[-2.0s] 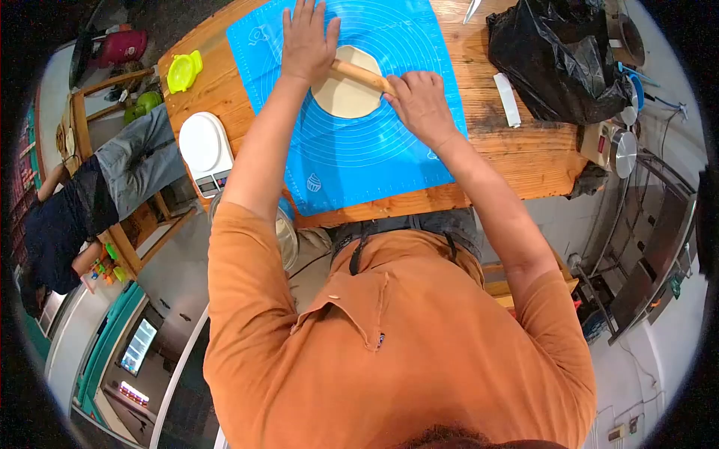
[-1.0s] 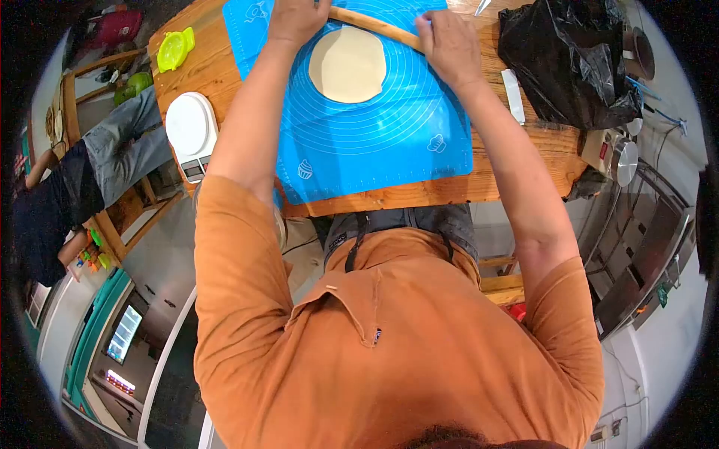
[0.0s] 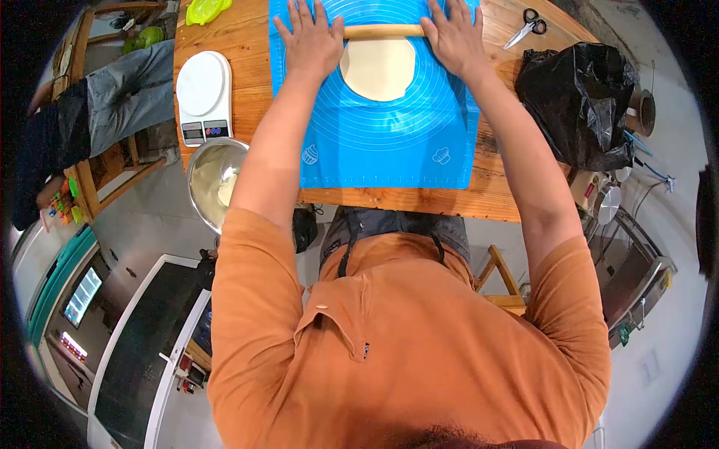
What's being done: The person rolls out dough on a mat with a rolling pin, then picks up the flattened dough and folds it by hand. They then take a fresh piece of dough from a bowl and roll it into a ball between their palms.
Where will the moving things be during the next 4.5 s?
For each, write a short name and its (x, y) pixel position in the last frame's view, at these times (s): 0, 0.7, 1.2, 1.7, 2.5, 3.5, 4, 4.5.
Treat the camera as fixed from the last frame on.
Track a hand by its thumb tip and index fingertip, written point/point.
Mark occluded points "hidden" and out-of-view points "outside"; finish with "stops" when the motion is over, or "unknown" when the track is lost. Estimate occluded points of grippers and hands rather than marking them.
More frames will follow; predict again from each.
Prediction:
wooden rolling pin: (383, 31) (382, 50) (382, 64) (390, 80) (400, 98) (370, 95) (363, 78) (354, 63)
left hand: (336, 20)/outside (359, 80)/(341, 53) (358, 72)/(328, 47) (379, 111)/(344, 85) (398, 146)/(363, 118) (368, 116)/(323, 99) (341, 90)/(301, 80) (314, 70)/(278, 66)
right hand: (427, 19)/outside (428, 59)/(420, 36) (418, 58)/(414, 29) (435, 85)/(423, 57) (453, 103)/(435, 81) (386, 67)/(380, 33) (360, 42)/(353, 11) (334, 18)/outside

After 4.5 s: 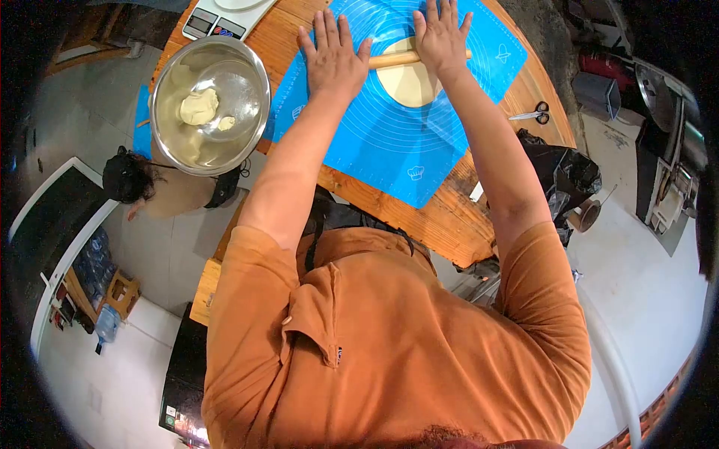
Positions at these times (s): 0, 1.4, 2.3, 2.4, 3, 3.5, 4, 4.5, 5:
wooden rolling pin: (402, 58) (408, 40) (423, 60) (425, 57) (434, 46) (432, 71) (418, 84) (407, 91) (409, 101)
left hand: (367, 41)/(338, 14) (378, 51)/(372, 36) (413, 29)/(417, 0) (420, 20)/outside outside (409, 48)/(410, 26) (389, 82)/(390, 56) (374, 92)/(378, 68) (368, 105)/(376, 80)
right hand: (417, 14)/outside (448, 34)/(449, 22) (450, 73)/(468, 57) (454, 67)/(474, 53) (460, 60)/(469, 55) (453, 101)/(460, 88) (436, 119)/(451, 94) (424, 136)/(441, 108) (423, 145)/(438, 119)

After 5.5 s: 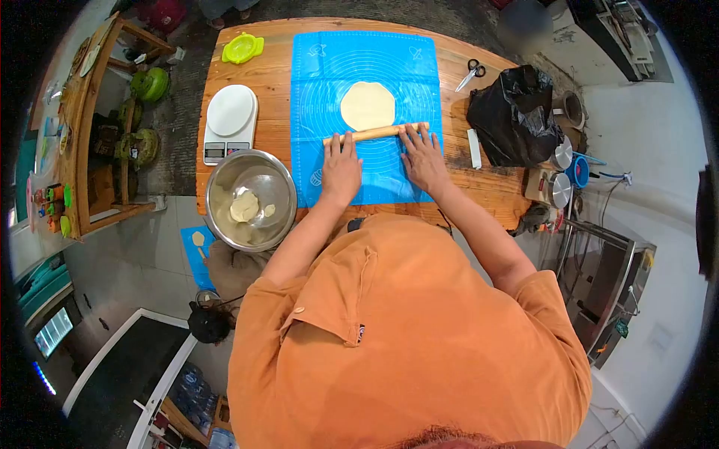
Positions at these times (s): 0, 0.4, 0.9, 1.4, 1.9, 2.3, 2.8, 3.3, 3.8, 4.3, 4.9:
wooden rolling pin: (376, 134) (376, 139) (369, 129) (383, 125) (397, 120) (404, 116) (391, 103) (394, 109) (390, 109) (362, 116) (354, 121)
left hand: (361, 159)/(349, 138) (364, 171)/(351, 145) (362, 136)/(348, 112) (380, 111)/(376, 87) (412, 95)/(412, 72) (427, 91)/(428, 70) (396, 63)/(392, 44) (404, 77)/(398, 55) (399, 79)/(395, 58) (350, 102)/(343, 81) (333, 117)/(332, 94)
right hand: (405, 153)/(404, 129) (409, 150)/(404, 133) (400, 158)/(398, 142) (399, 143)/(413, 121) (421, 130)/(435, 114) (408, 133)/(417, 112) (401, 130)/(409, 110) (406, 125)/(414, 108) (404, 127)/(407, 107) (375, 156)/(379, 129) (367, 171)/(376, 140)

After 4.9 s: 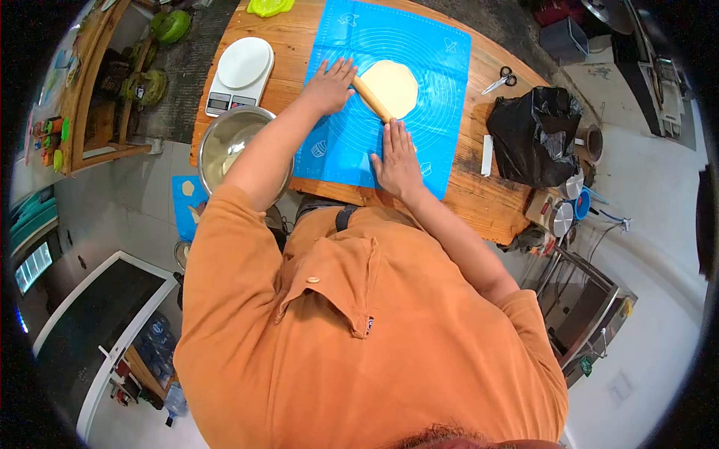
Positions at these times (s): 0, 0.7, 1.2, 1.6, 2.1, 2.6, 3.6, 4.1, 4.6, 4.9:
wooden rolling pin: (371, 99) (357, 102) (367, 92) (375, 100) (368, 103) (364, 109) (396, 73) (395, 63) (390, 69) (392, 82)
left hand: (350, 90)/(354, 66) (337, 107)/(337, 77) (337, 95)/(342, 69) (345, 95)/(358, 75) (342, 99)/(348, 80) (343, 100)/(346, 80) (374, 44)/(361, 25) (367, 28)/(349, 15) (368, 41)/(350, 24) (369, 70)/(352, 50)
right hand: (373, 153)/(390, 124) (376, 151)/(377, 123) (398, 132)/(396, 106) (394, 138)/(395, 113) (381, 152)/(385, 126) (398, 146)/(386, 115) (425, 48)/(438, 35) (420, 26)/(426, 15) (416, 65)/(412, 48) (417, 96)/(416, 74)

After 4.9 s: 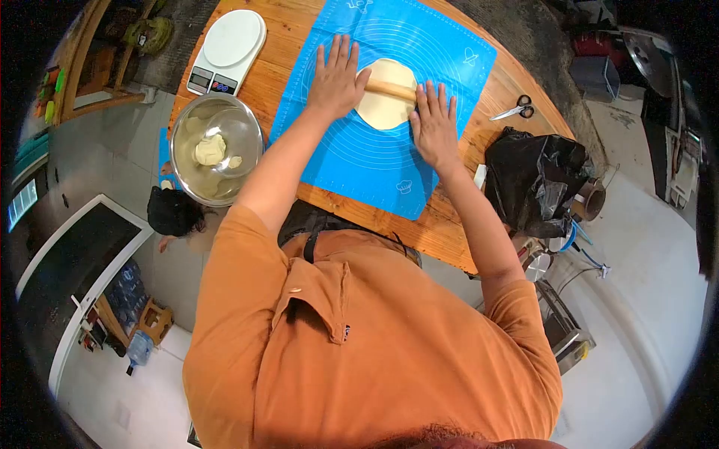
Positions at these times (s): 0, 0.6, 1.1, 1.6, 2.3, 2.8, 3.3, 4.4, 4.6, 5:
wooden rolling pin: (390, 89) (378, 109) (373, 118) (374, 125) (373, 130) (369, 121) hidden (378, 69) (379, 63) (374, 52)
left hand: (367, 70)/(354, 43) (354, 127)/(342, 94) (356, 151)/(343, 116) (361, 167)/(343, 127) (358, 173)/(343, 133) (354, 137)/(337, 103) unknown
right hand: (414, 111)/(420, 85) (403, 126)/(412, 103) (404, 138)/(409, 113) (407, 148)/(410, 120) (419, 139)/(409, 119) (398, 123)/(405, 96) unknown

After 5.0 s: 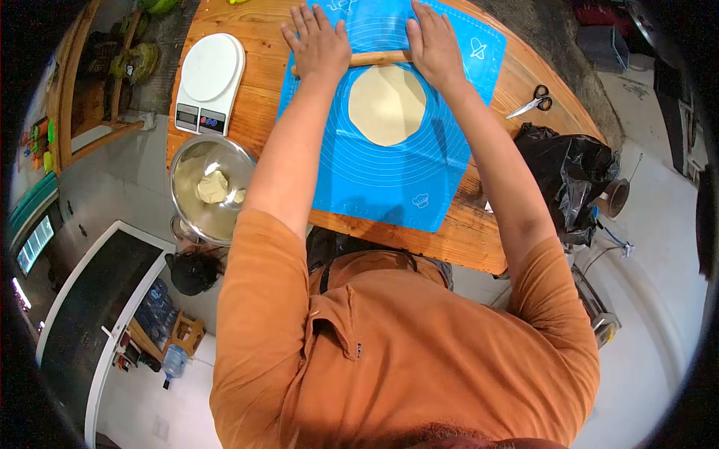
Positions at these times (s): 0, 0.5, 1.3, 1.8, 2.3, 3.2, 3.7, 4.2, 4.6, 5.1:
wooden rolling pin: (368, 59) (373, 58) (479, 169) (481, 169) (473, 179) stops
left hand: (339, 24)/(313, 5) (319, 38)/(299, 21) (368, 75)/(364, 61) (340, 74)/(331, 56) (334, 77)/(331, 53) (333, 78)/(328, 55) (333, 78)/(329, 55) (333, 76)/(329, 55) (341, 73)/(352, 50) (343, 72)/(357, 51)
right hand: (411, 24)/(416, 5) (421, 62)/(419, 46) (455, 208)/(462, 207) (459, 205)/(479, 201) (418, 100)/(419, 87) (390, 69)/(394, 64) (388, 70)/(391, 66) (383, 72)/(386, 67) (383, 79)/(379, 69) (387, 88)/(381, 81)

